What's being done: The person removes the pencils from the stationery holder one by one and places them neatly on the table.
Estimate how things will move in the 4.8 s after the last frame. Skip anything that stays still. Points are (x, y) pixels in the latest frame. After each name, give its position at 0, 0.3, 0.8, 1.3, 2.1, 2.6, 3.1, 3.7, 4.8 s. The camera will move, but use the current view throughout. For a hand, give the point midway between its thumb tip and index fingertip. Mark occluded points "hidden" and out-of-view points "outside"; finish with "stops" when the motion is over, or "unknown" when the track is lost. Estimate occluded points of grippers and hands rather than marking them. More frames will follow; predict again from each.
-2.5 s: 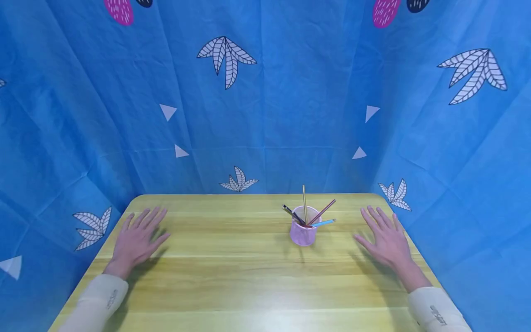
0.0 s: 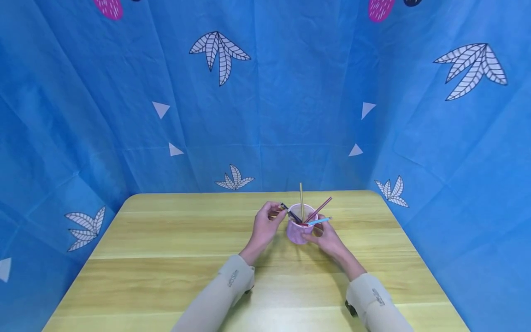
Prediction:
yellow pencil with eraser: hidden (289, 213) (288, 213) (289, 213) (287, 214) (284, 211) (282, 210) (277, 209) (267, 204)
left hand: (286, 208) (287, 208) (287, 209) (286, 207) (283, 205) (279, 203) (275, 201) (269, 199) (257, 195)

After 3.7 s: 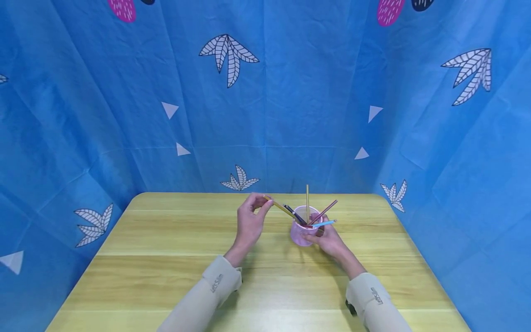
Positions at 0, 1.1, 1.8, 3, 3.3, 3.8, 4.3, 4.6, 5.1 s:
yellow pencil with eraser: (283, 209) (272, 205) (263, 205) (259, 220) (261, 223) (262, 225) stops
left hand: (274, 199) (263, 196) (254, 192) (258, 194) (260, 197) (262, 198) (264, 200) (264, 201) (265, 205)

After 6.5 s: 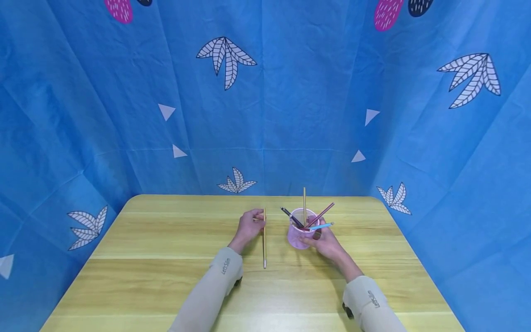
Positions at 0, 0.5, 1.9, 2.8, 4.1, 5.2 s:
left hand: (267, 216) (267, 220) (265, 224) (275, 213) (289, 213) (280, 202)

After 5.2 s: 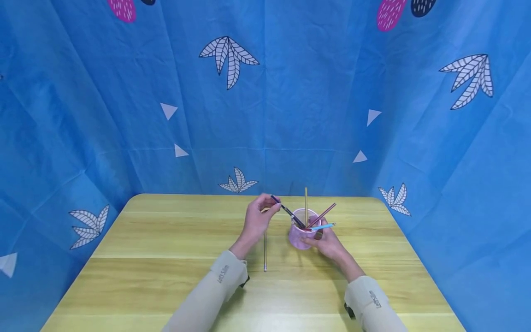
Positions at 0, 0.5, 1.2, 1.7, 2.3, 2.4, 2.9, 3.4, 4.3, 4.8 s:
dark blue pencil with eraser: (286, 209) (279, 204) (263, 201) (252, 209) (247, 220) (248, 220) (251, 225) (253, 231) (256, 237) (256, 239)
left hand: (282, 202) (273, 197) (257, 190) (250, 192) (247, 197) (247, 199) (252, 204) (254, 209) (259, 216) (260, 217)

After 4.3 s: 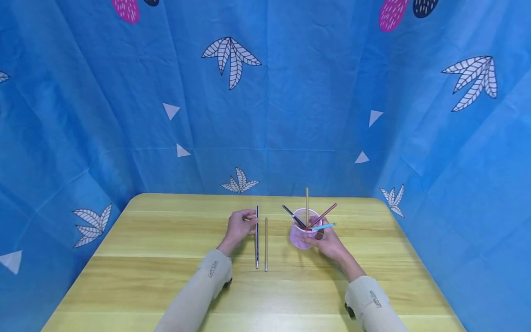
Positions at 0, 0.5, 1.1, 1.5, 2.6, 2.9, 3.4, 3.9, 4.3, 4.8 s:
dark blue pencil with eraser: (257, 237) (258, 238) (260, 238) (261, 241) (260, 243) (260, 243) (259, 243) (263, 250) stops
left hand: (260, 216) (261, 217) (263, 219) (264, 221) (265, 224) (265, 224) (265, 225) (264, 226) (264, 225) (266, 215)

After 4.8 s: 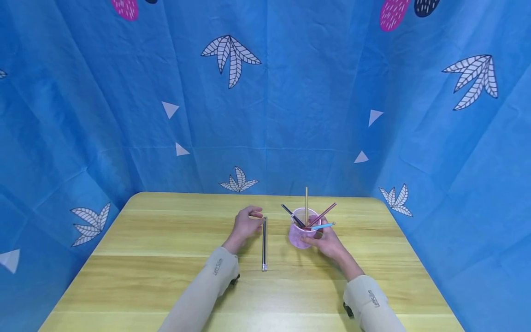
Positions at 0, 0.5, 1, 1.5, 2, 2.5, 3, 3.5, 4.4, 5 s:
dark blue pencil with eraser: (290, 213) (290, 213) (292, 213) (292, 213) (292, 213) (291, 211) (285, 208) (275, 204) (254, 208) (248, 217)
left hand: (265, 215) (285, 211) (293, 212) (294, 215) (294, 214) (291, 209) (282, 201) (271, 196) (253, 194) (250, 196)

